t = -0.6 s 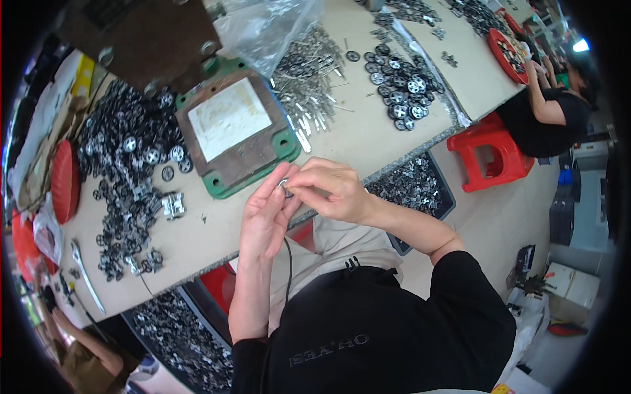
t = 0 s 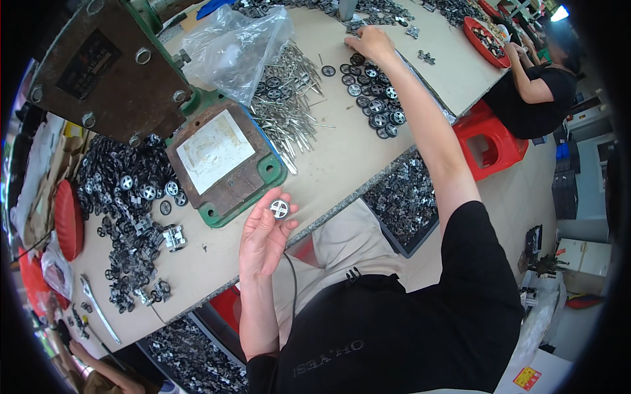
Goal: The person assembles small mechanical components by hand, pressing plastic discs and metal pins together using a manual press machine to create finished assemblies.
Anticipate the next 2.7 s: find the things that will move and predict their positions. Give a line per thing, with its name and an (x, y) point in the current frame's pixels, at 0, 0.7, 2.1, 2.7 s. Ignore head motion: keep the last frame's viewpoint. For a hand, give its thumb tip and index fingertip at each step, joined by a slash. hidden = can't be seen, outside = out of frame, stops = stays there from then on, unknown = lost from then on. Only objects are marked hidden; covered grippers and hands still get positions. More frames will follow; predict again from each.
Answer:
left hand: (265, 211)/(276, 188) (272, 208)/(273, 188) stops
right hand: (348, 36)/(355, 31) (312, 171)/(301, 156) (306, 183)/(299, 164) (306, 180)/(297, 162)

